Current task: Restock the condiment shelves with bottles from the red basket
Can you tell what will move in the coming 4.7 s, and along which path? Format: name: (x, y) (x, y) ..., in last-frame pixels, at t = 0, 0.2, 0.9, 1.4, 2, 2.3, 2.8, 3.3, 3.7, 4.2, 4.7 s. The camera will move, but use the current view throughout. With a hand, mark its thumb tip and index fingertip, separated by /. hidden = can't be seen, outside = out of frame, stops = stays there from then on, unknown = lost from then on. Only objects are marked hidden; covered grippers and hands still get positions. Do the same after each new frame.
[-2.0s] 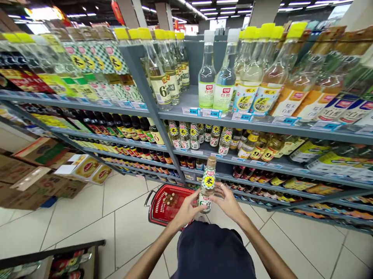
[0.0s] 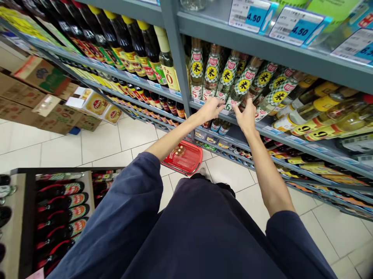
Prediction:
left hand: (227, 106)/(226, 105) (229, 108)/(228, 104) (231, 110)/(229, 102) (227, 112)/(228, 102) (230, 114)/(230, 102) (229, 114)/(229, 101) (231, 115)/(231, 99) (232, 115)/(231, 100) (233, 116)/(232, 99) (214, 106)/(216, 103) (217, 106)/(218, 107)
right hand: (233, 103)/(244, 88) (233, 106)/(240, 96) (234, 103)/(240, 98) (234, 104)/(240, 98) (237, 100)/(241, 100) (237, 100)/(241, 102) (237, 101)/(239, 103) (240, 99)/(237, 103) (239, 97)/(237, 100) (230, 112)/(228, 112) (230, 111)/(228, 112)

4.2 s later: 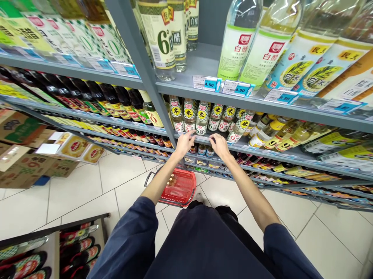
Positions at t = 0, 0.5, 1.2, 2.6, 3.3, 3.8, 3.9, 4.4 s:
rice vinegar bottle with green checkered label: hidden hidden hidden (160, 176) (108, 177) (234, 198) (252, 190) (255, 149)
left hand: (196, 136)/(197, 133) (198, 135)/(199, 135) (162, 228)/(163, 231) (137, 239)/(140, 244) (120, 189)/(134, 172) (217, 212)/(217, 187) (236, 204)/(236, 179) (242, 164)/(242, 148)
right hand: (210, 138)/(208, 139) (210, 138)/(208, 139) (212, 122)/(212, 122) (161, 174)/(162, 173) (122, 149)/(134, 163) (221, 206)/(229, 190) (240, 198)/(247, 183) (248, 164)/(255, 145)

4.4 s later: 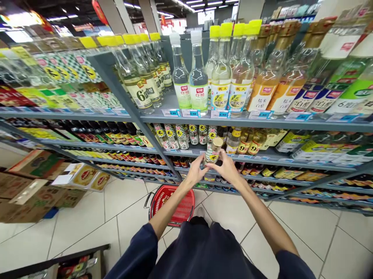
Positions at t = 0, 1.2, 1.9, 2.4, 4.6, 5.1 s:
rice vinegar bottle with green checkered label: (213, 153) (201, 139) stops
left hand: (210, 167)/(209, 154) (204, 147)/(201, 141) (198, 153)/(199, 150) (199, 150)/(198, 148) (124, 265)/(128, 271) (127, 194)/(148, 191)
right hand: (208, 164)/(213, 149) (209, 146)/(215, 142) (212, 154)/(213, 152) (211, 151)/(215, 148) unknown

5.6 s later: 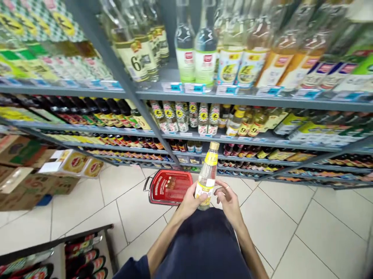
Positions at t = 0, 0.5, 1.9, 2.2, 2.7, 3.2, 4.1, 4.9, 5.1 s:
clear bottle with yellow neck band: (207, 178) (240, 153) (227, 121) (227, 123) (225, 123) (225, 123) (227, 123) (224, 121) (224, 121)
left hand: (208, 195)/(209, 182) (233, 166)/(230, 148) (231, 113)/(229, 111) (231, 112)/(229, 110) (221, 137)/(220, 135) (224, 132)/(223, 131) (234, 113)/(231, 116) unknown
right hand: (217, 191)/(216, 181) (234, 157)/(239, 149) (237, 129)/(238, 123) (241, 134)/(240, 130) (236, 138)/(235, 137) (240, 132)/(240, 131) (239, 113)/(242, 111) (233, 173)/(232, 175) (226, 184)/(225, 188)

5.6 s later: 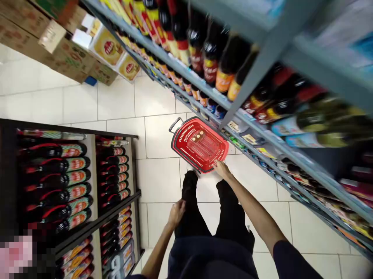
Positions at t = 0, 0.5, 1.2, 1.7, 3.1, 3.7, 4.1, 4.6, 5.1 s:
left hand: (186, 202)/(187, 205) (168, 187)/(171, 189) outside unknown
right hand: (214, 165)/(215, 162) (190, 139)/(191, 137) unknown

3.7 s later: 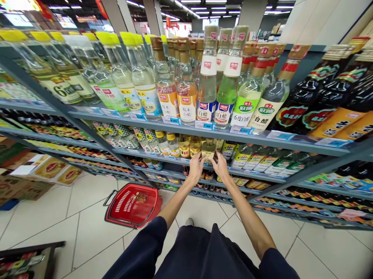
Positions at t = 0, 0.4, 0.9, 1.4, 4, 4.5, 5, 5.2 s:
square vinegar bottle with cream label: hidden hidden hidden hidden (128, 201) (85, 209) (116, 213) (172, 207)
left hand: (205, 157)/(205, 152) (201, 156)/(202, 154) (199, 158)/(200, 155) (198, 160)/(200, 161) (112, 255)/(121, 257) (65, 220)/(74, 216) (102, 221)/(122, 211) (160, 219)/(168, 203)
right hand: (210, 157)/(212, 149) (206, 158)/(210, 149) (208, 159)/(212, 152) (208, 163)/(207, 163) (125, 201)/(128, 201) (97, 195)/(102, 193) (120, 211)/(136, 196) (166, 222)/(177, 208)

